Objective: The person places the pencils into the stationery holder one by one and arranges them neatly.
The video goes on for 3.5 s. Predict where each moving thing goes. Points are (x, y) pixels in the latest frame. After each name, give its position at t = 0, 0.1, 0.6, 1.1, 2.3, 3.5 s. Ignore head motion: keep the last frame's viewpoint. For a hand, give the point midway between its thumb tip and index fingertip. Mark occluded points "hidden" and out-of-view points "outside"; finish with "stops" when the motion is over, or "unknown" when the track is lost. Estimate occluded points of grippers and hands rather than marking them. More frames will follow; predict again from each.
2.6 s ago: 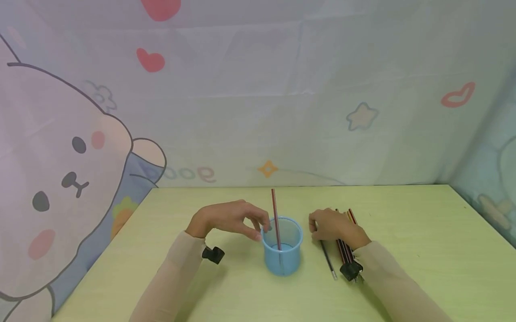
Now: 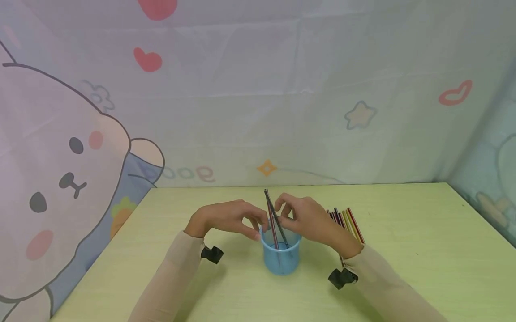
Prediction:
right hand: (276, 212) (276, 212) (272, 215) (276, 212) (319, 213) (317, 226)

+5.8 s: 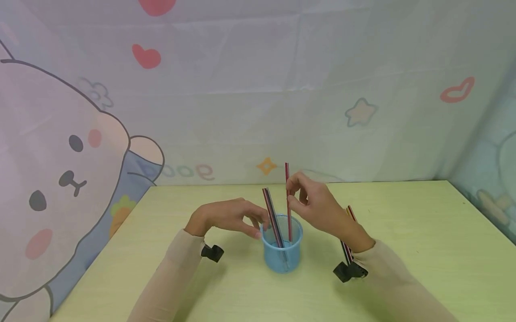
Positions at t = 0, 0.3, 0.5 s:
red striped pencil: (289, 206) (284, 220) (281, 222)
right hand: (286, 193) (277, 205) (275, 209)

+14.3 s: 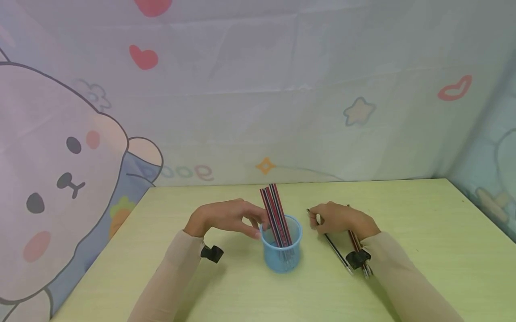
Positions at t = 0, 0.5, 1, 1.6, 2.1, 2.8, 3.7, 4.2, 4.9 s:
black striped pencil: hidden (315, 225) (312, 193) (296, 197) (284, 220) stops
red striped pencil: hidden (354, 244) (354, 244) (354, 244) (354, 244) (354, 244) (354, 244) (353, 245) (340, 247)

